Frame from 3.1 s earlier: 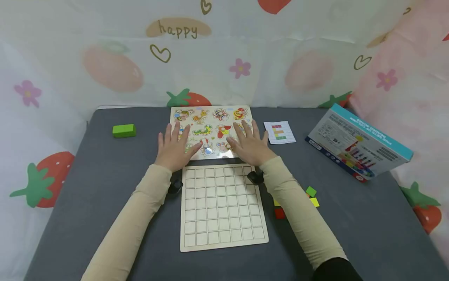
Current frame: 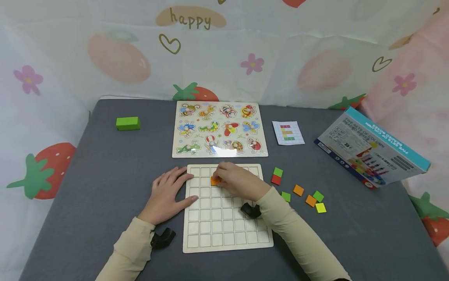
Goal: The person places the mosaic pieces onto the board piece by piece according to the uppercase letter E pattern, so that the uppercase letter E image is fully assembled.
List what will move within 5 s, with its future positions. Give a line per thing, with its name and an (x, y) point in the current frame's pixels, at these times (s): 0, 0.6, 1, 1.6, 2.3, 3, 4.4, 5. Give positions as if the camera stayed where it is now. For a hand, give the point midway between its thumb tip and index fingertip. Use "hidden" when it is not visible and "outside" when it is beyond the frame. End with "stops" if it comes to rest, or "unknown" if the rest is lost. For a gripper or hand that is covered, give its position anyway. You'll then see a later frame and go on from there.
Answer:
red square tile: (276, 180) (276, 180) (276, 180) (275, 180) (276, 179) (264, 173) (225, 180) (225, 181)
right hand: (214, 180) (214, 180) (226, 178) (270, 179) (270, 179) (261, 176) (223, 180) (224, 179)

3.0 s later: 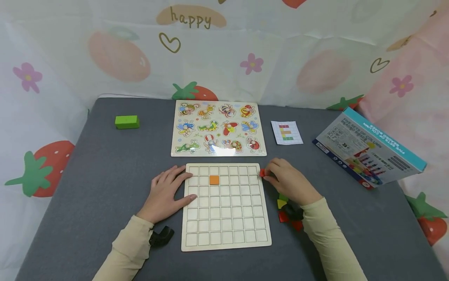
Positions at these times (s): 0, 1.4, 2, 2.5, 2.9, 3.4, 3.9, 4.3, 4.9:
red square tile: (263, 173) (224, 179) stops
green square tile: (276, 169) (276, 169) (276, 169) (274, 167) (274, 168) (275, 162) (264, 163) (245, 172) (235, 179)
right hand: (259, 175) (222, 179) (223, 178) (260, 166) (270, 165) (270, 162) (260, 162) (244, 171) (235, 176)

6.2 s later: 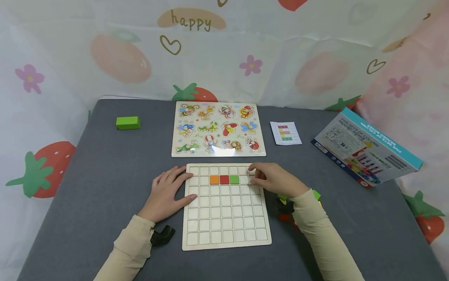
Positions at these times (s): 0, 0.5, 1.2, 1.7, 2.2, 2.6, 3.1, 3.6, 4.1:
green square tile: (317, 194) (314, 188) (313, 188) (310, 185) (306, 181) (284, 175) (247, 177) (223, 187) (215, 189)
right hand: (246, 175) (300, 186) (304, 185) (304, 184) (300, 181) (279, 174) (245, 176) (223, 185) (215, 188)

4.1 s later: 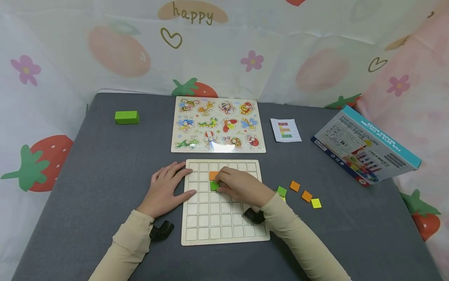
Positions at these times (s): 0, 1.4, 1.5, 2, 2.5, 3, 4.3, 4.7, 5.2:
yellow square tile: (316, 203) hidden hidden (316, 203) (308, 195) (307, 191) (245, 189) (225, 193) (218, 195)
right hand: (215, 184) (256, 176) (268, 178) (300, 198) (297, 191) (300, 191) (244, 190) (226, 193) (217, 194)

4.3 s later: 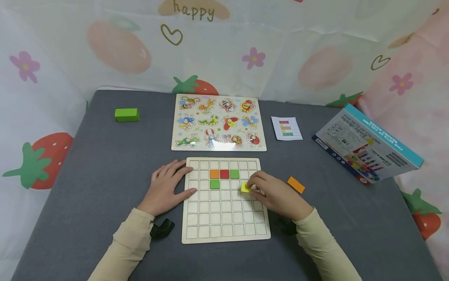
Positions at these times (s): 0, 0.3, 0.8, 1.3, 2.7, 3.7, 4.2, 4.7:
yellow square tile: (246, 187) (226, 191) (218, 194) (215, 194) stops
orange square tile: (300, 187) (300, 187) (300, 187) (300, 187) (299, 187) (300, 185) (269, 183) (231, 194)
right hand: (245, 189) (227, 192) (218, 193) (214, 194) (292, 190) (293, 188) (266, 188) (233, 194)

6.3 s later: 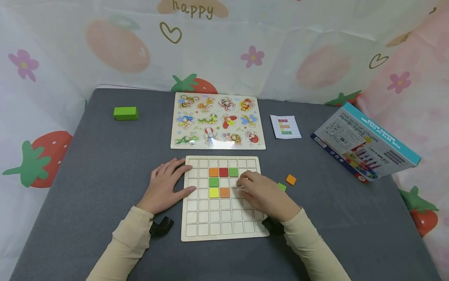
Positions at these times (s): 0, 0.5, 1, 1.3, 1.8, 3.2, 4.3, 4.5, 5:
green square tile: (282, 187) (280, 187) (280, 187) (276, 184) (260, 184) (235, 192) stops
right hand: (236, 188) (276, 184) (274, 188) (271, 186) (259, 186) (234, 191) (233, 191) (232, 190) (247, 182)

